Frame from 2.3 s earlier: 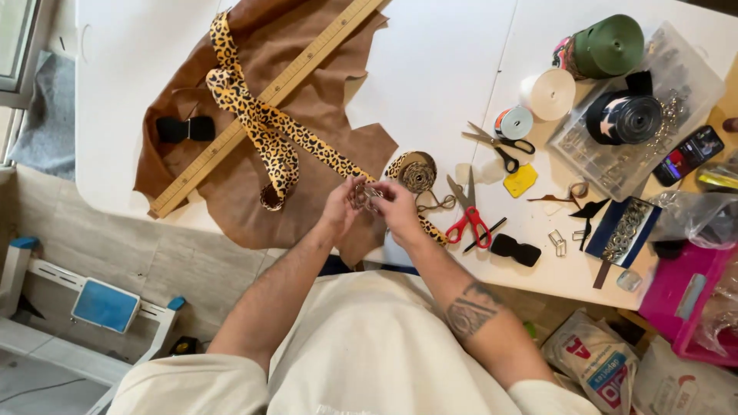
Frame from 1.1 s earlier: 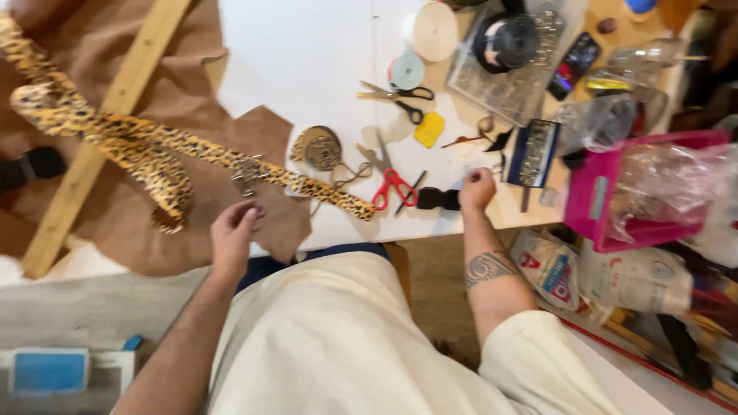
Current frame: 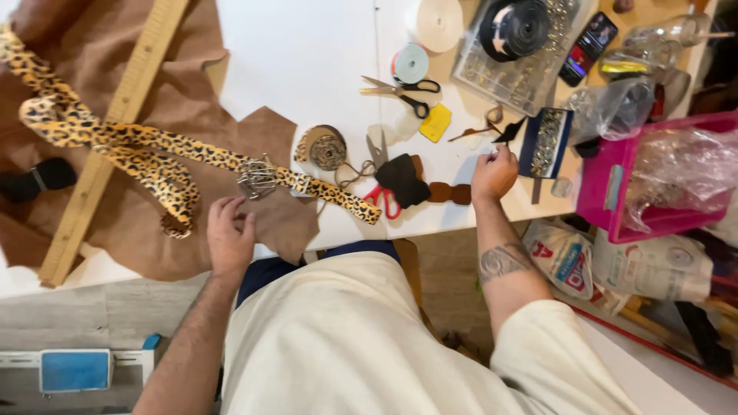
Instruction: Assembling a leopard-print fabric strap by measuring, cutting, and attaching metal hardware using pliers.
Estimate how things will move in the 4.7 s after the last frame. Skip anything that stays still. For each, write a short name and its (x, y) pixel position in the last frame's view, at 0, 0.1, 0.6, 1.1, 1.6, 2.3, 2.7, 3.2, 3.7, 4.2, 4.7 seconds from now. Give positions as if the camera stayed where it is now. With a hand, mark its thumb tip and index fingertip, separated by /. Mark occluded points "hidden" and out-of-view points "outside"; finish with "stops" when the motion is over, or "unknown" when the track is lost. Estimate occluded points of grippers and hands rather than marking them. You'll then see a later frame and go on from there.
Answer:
wooden chair: (408, 271) (408, 271) (408, 271) (408, 271) (408, 271) (408, 271) (408, 271) (408, 290) (388, 314) stops
left hand: (255, 214)/(247, 198) (259, 217)/(252, 202) (252, 189)/(257, 190) (246, 184)/(247, 183) (281, 194)/(281, 183) (392, 254)/(383, 263) (415, 292)/(405, 295) (437, 353)/(435, 343) (535, 354)/(525, 356) (618, 298)/(605, 301) (723, 263)/(728, 261)
right hand: (488, 157)/(490, 148) (438, 160)/(436, 153) (289, 212)/(288, 199) (287, 230)/(285, 222) (338, 244)/(339, 231) (402, 365)/(408, 358) (454, 404)/(464, 390) (427, 373)/(421, 371) outside/(544, 413) (661, 374)/(665, 370) (650, 345)/(649, 341)

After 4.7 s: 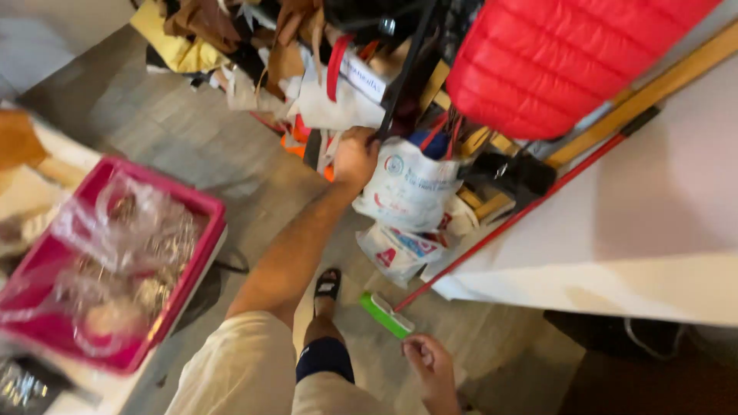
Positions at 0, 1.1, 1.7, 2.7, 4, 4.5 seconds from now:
orange and black pliers: hidden hidden hidden (278, 394) outside outside
left hand: (373, 145)/(373, 135) (321, 83)/(314, 87) (348, 60)/(339, 64) outside outside outside
right hand: (406, 351)/(403, 345) (409, 279)/(404, 277) (408, 252)/(405, 251) (326, 389)/(315, 397) outside outside

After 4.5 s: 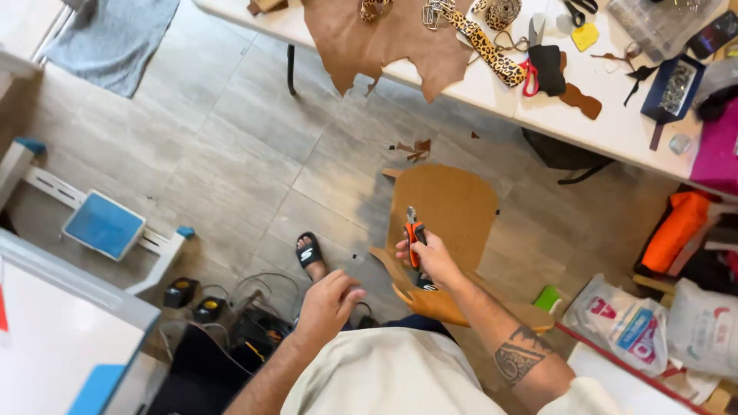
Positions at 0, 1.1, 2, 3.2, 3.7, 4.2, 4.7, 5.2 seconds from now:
orange and black pliers: (414, 234) (454, 120) outside outside outside outside outside outside
left hand: (363, 294)/(357, 290) (447, 41)/(445, 23) outside outside outside outside outside outside
right hand: (413, 244)/(409, 231) (452, 130)/(448, 129) outside outside outside outside outside outside

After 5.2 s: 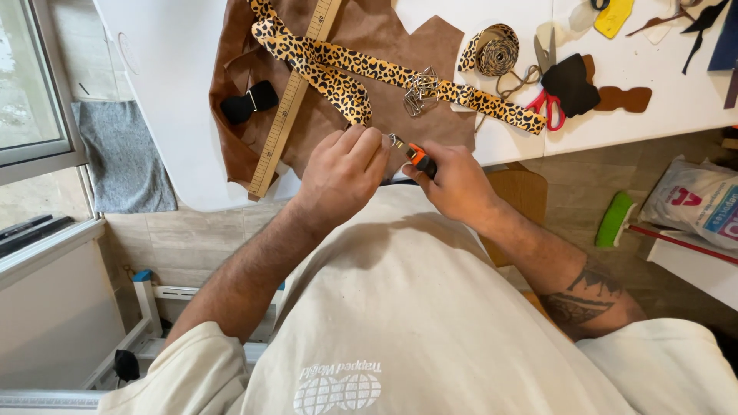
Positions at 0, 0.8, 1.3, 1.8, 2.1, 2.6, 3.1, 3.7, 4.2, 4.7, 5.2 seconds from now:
orange and black pliers: (415, 156) (412, 169) (409, 162) (409, 161) (417, 168) (417, 194) (426, 199) (453, 140) (449, 138) (426, 178) (420, 178)
small metal buckle: (391, 139) (375, 129) (384, 140) (381, 141) (387, 157) (385, 186) (393, 185) (392, 151) (396, 150) (389, 144) (397, 154)
left hand: (385, 137)/(382, 145) (375, 135)/(374, 135) (377, 136)/(377, 150) (373, 137)/(375, 149) (377, 147)/(373, 165) (384, 168)/(363, 184) (392, 191)/(379, 183) (392, 163)/(392, 155) (397, 158)/(400, 157) (385, 147)/(387, 147) (389, 154)/(390, 155)
right hand: (410, 170)/(426, 171) (392, 187)/(396, 189) (397, 181)/(398, 172) (398, 176)/(412, 170) (416, 186)/(434, 181) (411, 212)/(428, 204) (424, 223)/(444, 227) (411, 167)/(426, 155) (403, 160)/(418, 149) (407, 200)/(407, 199) (408, 207)/(408, 206)

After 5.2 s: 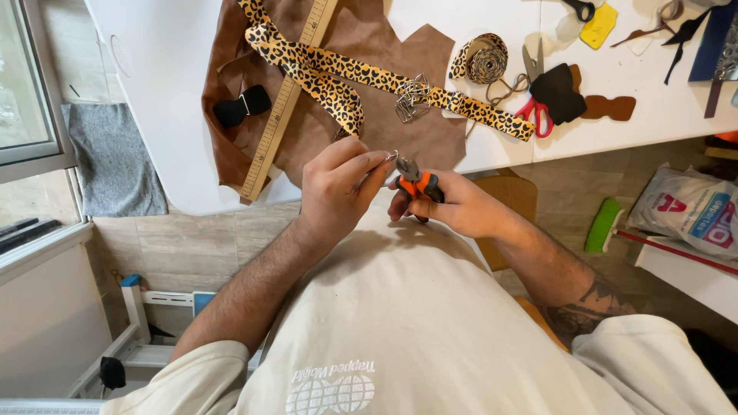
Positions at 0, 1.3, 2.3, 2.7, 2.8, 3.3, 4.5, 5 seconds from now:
orange and black pliers: (415, 181) (418, 194) (428, 138) (422, 140) (423, 141) (424, 135) (402, 163) (401, 163)
small metal buckle: (392, 157) (389, 175) (376, 140) (378, 154) (390, 165) (395, 159) (378, 144) (380, 144)
left hand: (384, 157)/(386, 157) (386, 169)/(384, 175) (382, 144)/(379, 137) (391, 167)/(384, 138) (381, 163)/(387, 148) (387, 167)/(388, 176) (374, 150)/(377, 156) (376, 147)/(378, 150)
right hand: (403, 210)/(403, 209) (406, 218)/(424, 233) (382, 167)/(400, 150) (395, 170)/(401, 153) (398, 167)/(402, 151) (398, 164)/(403, 147) (400, 183)/(399, 153) (398, 181)/(398, 153)

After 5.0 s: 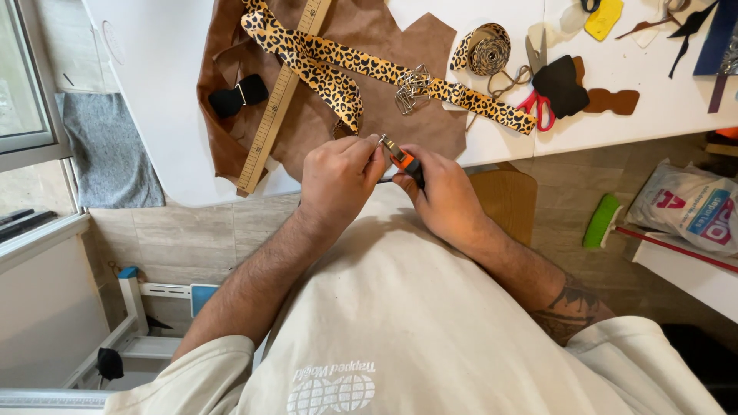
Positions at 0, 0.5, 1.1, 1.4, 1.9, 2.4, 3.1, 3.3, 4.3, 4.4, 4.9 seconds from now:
orange and black pliers: (402, 159) (403, 159) (415, 167) (413, 175) (416, 189) (430, 192) (426, 197) (427, 198) (412, 176) (423, 165) (443, 99)
small metal buckle: (381, 139) (380, 137) (392, 149) (386, 160) (388, 183) (402, 195) (395, 185) (395, 183) (381, 146) (380, 154) (366, 141)
left hand: (377, 142)/(379, 146) (374, 143)/(378, 134) (375, 154)/(379, 152) (372, 158)/(374, 157) (383, 166)/(368, 176) (394, 181)/(378, 190) (397, 182)/(394, 183) (392, 183)/(391, 189) (380, 151)/(380, 137) (383, 158)/(382, 144) (369, 141)/(367, 132)
right hand: (399, 177)/(399, 148) (398, 177)/(401, 153) (398, 183)/(414, 187) (403, 190)/(421, 192) (416, 203)/(431, 193) (444, 200)/(450, 186) (423, 221)/(441, 223) (425, 223)/(447, 225) (401, 195)/(405, 190) (399, 185)/(408, 177) (424, 115)/(436, 109)

